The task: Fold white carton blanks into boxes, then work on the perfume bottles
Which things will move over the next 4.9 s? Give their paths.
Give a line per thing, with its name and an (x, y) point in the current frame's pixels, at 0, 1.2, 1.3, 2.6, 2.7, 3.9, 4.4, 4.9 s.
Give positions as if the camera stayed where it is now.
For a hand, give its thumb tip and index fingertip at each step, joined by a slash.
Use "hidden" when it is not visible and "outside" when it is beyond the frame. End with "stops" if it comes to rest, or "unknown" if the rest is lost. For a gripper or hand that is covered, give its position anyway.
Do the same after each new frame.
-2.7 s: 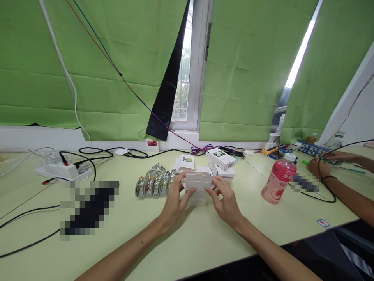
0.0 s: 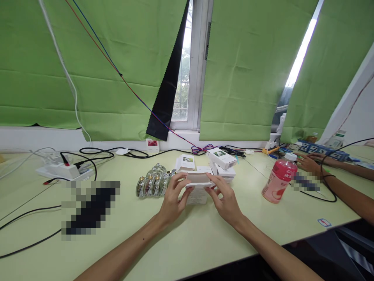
right hand: (208, 188)/(204, 174) (208, 188)/(204, 173) (208, 188)/(204, 173) (209, 188)/(204, 173) (209, 187)/(204, 173) (209, 188)/(204, 187) (208, 189)/(204, 189) (209, 190)/(204, 190)

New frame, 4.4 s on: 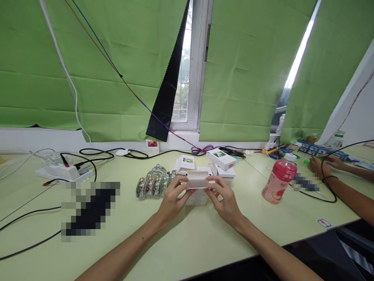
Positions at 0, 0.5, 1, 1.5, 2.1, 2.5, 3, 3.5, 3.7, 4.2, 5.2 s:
left hand: (191, 188)/(192, 190) (192, 189)/(193, 189) (192, 190)/(194, 189) (192, 190)/(193, 186) (192, 190)/(190, 181) (192, 190)/(190, 179) (193, 190)/(189, 178) (193, 190)/(188, 173) (193, 190)/(189, 173) (193, 190)/(193, 179) (191, 190)/(193, 187)
right hand: (208, 189)/(204, 190) (209, 190)/(204, 191) (209, 191)/(204, 191) (209, 191)/(205, 192) (208, 193)/(204, 190) (209, 193)/(204, 185) (212, 190)/(211, 179) (212, 187)/(212, 178) (210, 188)/(210, 178) (209, 189)/(209, 179) (209, 190)/(204, 185)

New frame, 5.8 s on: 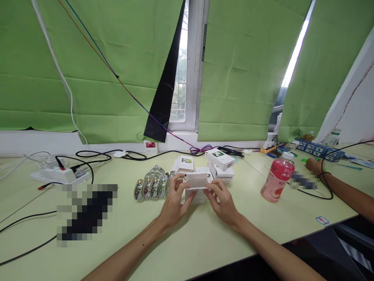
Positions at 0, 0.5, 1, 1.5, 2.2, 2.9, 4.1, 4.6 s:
white carton with pink flower picture: (196, 188) (196, 187) (196, 187) (196, 187) (189, 179) (192, 181) (199, 191) (200, 188)
left hand: (191, 192)/(193, 187) (191, 190)/(186, 177) (195, 193)/(185, 173) (196, 197)/(192, 183) (191, 189)/(185, 181) (189, 191)/(186, 179) (183, 193)/(191, 185) (184, 192)/(190, 182)
right hand: (208, 191)/(203, 189) (209, 191)/(209, 179) (210, 191)/(210, 178) (210, 191)/(210, 178) (210, 189)/(212, 176) (209, 189)/(210, 176) (200, 194)/(200, 201) (203, 189)/(202, 195)

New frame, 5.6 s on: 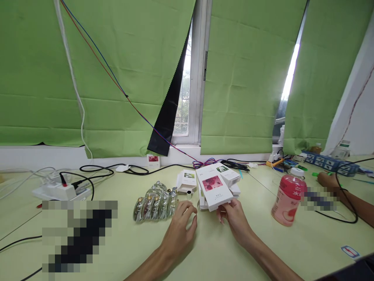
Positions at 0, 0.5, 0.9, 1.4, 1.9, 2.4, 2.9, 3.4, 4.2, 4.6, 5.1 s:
white carton with pink flower picture: (213, 187) (210, 195) (209, 193) stops
left hand: (193, 216)/(199, 216) (195, 217)/(200, 218) (195, 218)/(201, 220) (196, 220)/(201, 222) (197, 222)/(202, 225) (198, 223)/(201, 226) (194, 213)/(196, 214) (205, 237)/(204, 248) (207, 238)/(202, 252) (207, 237)/(201, 252) (187, 212)/(188, 209)
right hand: (217, 199)/(217, 202) (211, 202)/(215, 208) (211, 204)/(212, 205) (210, 205)/(210, 211) (215, 205)/(209, 214) (210, 208)/(207, 221) (197, 231)/(199, 240) (189, 189)/(187, 195) (184, 188)/(185, 182) (190, 179)/(186, 179) (188, 191)/(188, 193)

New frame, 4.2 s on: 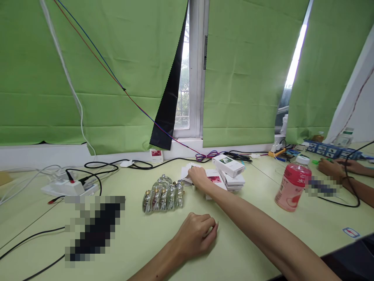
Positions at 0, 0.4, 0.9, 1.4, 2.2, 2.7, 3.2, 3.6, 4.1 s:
white carton with green flower picture: (187, 172) (187, 165) (188, 169) (193, 181) (204, 180) (202, 182) (201, 180) (196, 178) (198, 179)
left hand: (214, 225)/(209, 237) (213, 224)/(209, 237) (194, 201)/(195, 199) (192, 198)/(189, 195) (198, 199)/(196, 182) (195, 197)/(193, 182) (190, 194)/(189, 180) (184, 189)/(181, 178) (186, 189)/(185, 178)
right hand: (188, 180)/(189, 174) (193, 171)/(190, 171) (193, 182)/(192, 184) (200, 196)/(197, 200) (205, 193)/(200, 193) (201, 195)/(198, 196) (202, 197)/(197, 192) (209, 193)/(207, 185) (208, 191)/(204, 175)

